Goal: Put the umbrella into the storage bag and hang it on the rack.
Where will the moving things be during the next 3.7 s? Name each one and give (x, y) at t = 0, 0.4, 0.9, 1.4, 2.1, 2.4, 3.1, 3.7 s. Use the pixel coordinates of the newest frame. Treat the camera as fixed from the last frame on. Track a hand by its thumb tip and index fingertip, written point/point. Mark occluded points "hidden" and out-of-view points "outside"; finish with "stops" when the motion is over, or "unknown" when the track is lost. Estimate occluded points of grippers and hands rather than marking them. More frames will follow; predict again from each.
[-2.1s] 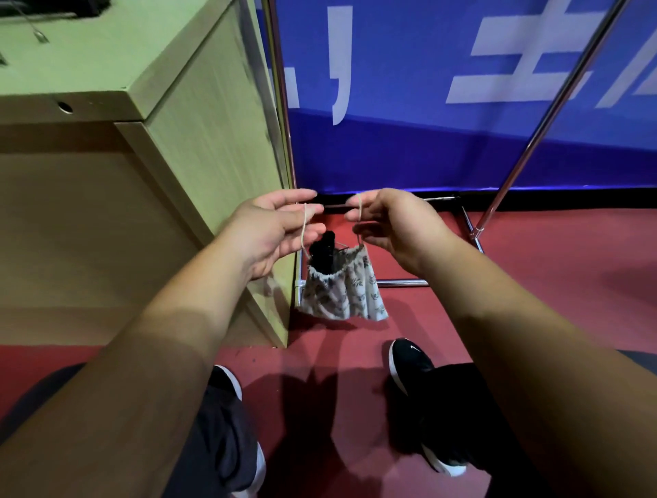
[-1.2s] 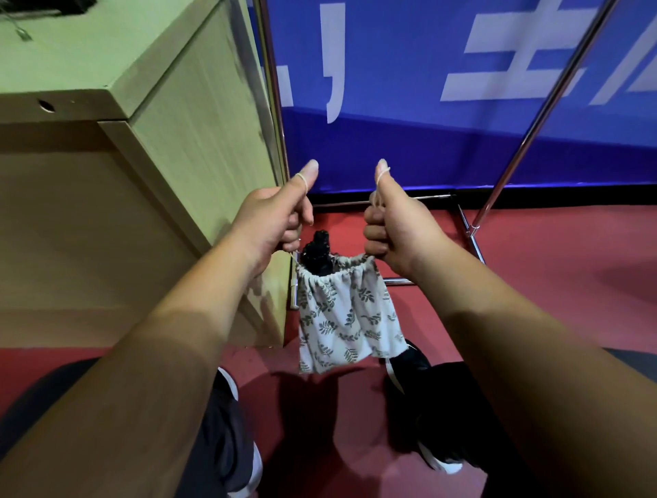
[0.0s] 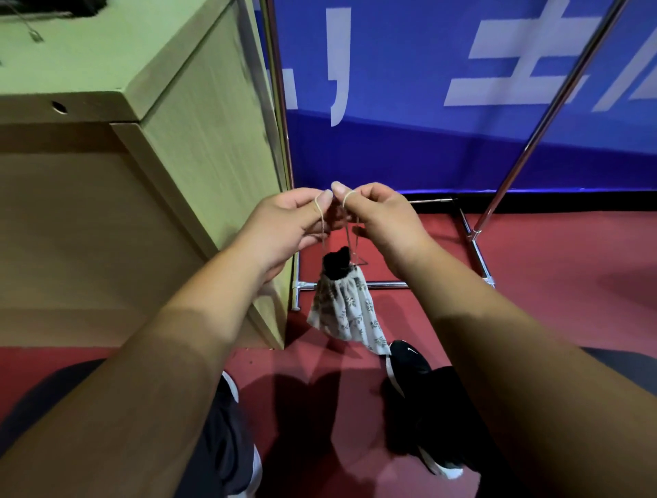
leaf-print drawstring bag with black item inside: (345, 306) (339, 290) (332, 331) (349, 263) (350, 149) (347, 95) (336, 113) (329, 130)
left hand: (330, 197)/(339, 201) (337, 219)/(347, 188) (310, 225)/(335, 198) outside outside outside outside outside
right hand: (333, 186)/(346, 205) (327, 183)/(325, 203) (334, 203)/(346, 191) (366, 11)/(358, 21) outside outside outside outside

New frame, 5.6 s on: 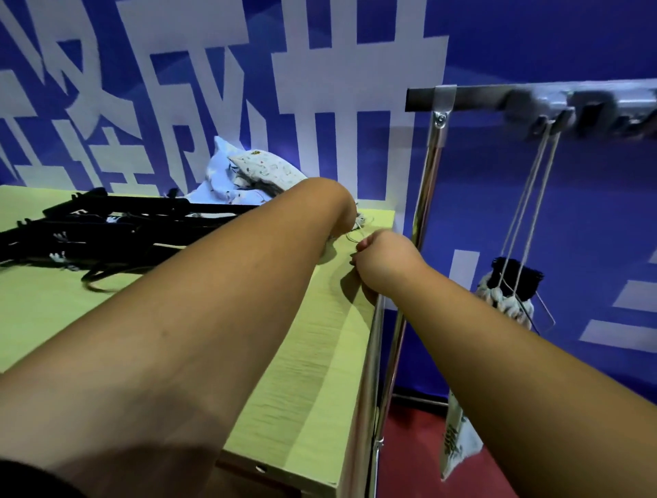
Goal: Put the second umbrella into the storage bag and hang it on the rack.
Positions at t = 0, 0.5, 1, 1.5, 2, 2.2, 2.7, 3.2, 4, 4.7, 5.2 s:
cream cartoon-print drawstring bag: (275, 173) (336, 183) (414, 194) (547, 292) (556, 465) (457, 439) outside outside outside outside outside
left hand: (328, 228)/(324, 230) (337, 140)/(355, 139) outside/(426, 10) unknown
right hand: (364, 258)/(362, 263) (364, 235)/(366, 246) (475, 146)/(443, 146) unknown

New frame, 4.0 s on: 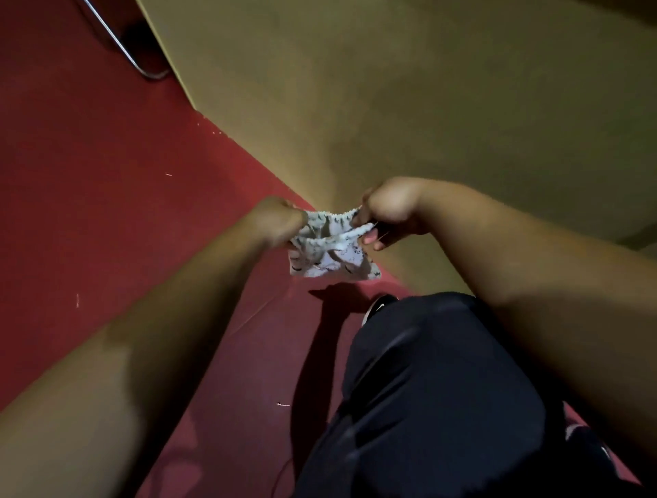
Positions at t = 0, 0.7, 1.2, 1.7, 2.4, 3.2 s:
cream cartoon-print drawstring bag: (332, 249) (351, 304) (338, 305) (343, 302) (284, 284) (296, 272)
left hand: (301, 227)/(304, 233) (338, 299)/(331, 312) (328, 300)/(330, 309) (340, 300)/(337, 314) (276, 250)/(283, 256) (270, 252)/(270, 250)
right hand: (365, 224)/(358, 227) (367, 303)/(366, 298) (343, 305)/(346, 288) (355, 313)/(347, 294) (283, 249)/(294, 256) (349, 213)/(340, 226)

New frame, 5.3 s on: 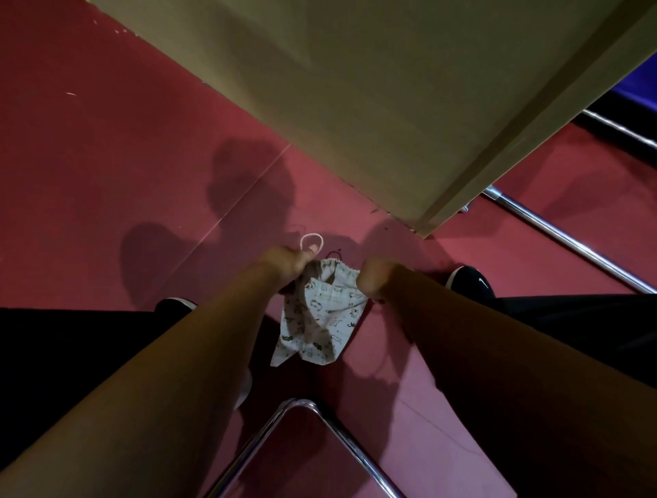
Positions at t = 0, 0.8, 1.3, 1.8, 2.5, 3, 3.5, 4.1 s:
cream cartoon-print drawstring bag: (321, 313) (354, 356) (348, 360) (314, 329) (290, 277) (259, 252) (207, 236) (269, 306)
left hand: (320, 242)/(308, 270) (359, 331)/(355, 338) (340, 345)/(336, 351) (286, 306)/(282, 311) (264, 237)/(260, 241) (222, 251)/(231, 246) (153, 231)/(166, 228) (237, 276)/(236, 281)
right hand: (361, 281)/(361, 278) (395, 339)/(395, 333) (369, 320)/(372, 321) (340, 292)/(342, 291) (323, 233)/(327, 241) (281, 225)/(286, 218) (224, 197)/(230, 196) (304, 290)/(312, 285)

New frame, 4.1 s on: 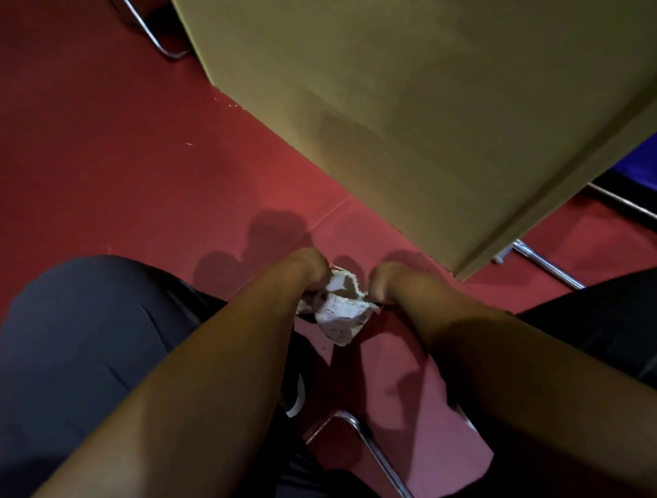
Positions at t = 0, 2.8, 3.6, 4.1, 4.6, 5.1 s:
cream cartoon-print drawstring bag: (341, 308) (336, 278) (468, 236) (569, 220) (627, 242) (609, 290)
left hand: (323, 279)/(319, 284) (312, 262)/(314, 264) (476, 188)/(490, 194) outside outside outside/(646, 240)
right hand: (370, 299)/(374, 297) (333, 307)/(330, 306) (532, 196)/(538, 198) outside outside outside

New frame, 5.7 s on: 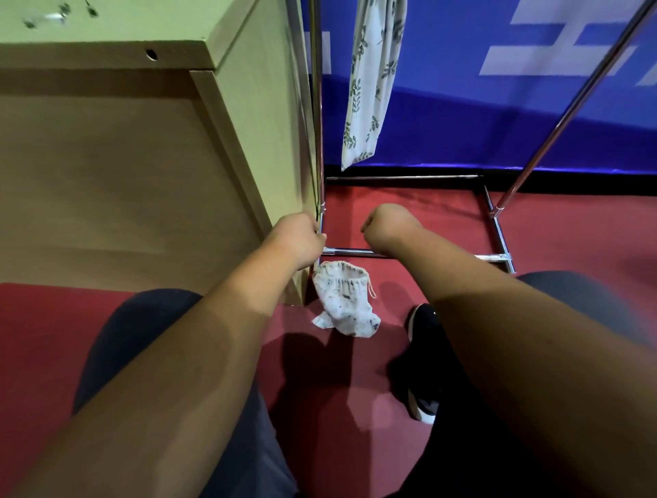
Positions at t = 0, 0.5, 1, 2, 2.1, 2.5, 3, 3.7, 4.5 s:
left hand: (322, 234)/(315, 238) (234, 158)/(241, 169) outside outside outside outside outside unknown
right hand: (371, 232)/(367, 229) (263, 92)/(251, 102) outside outside outside outside outside unknown

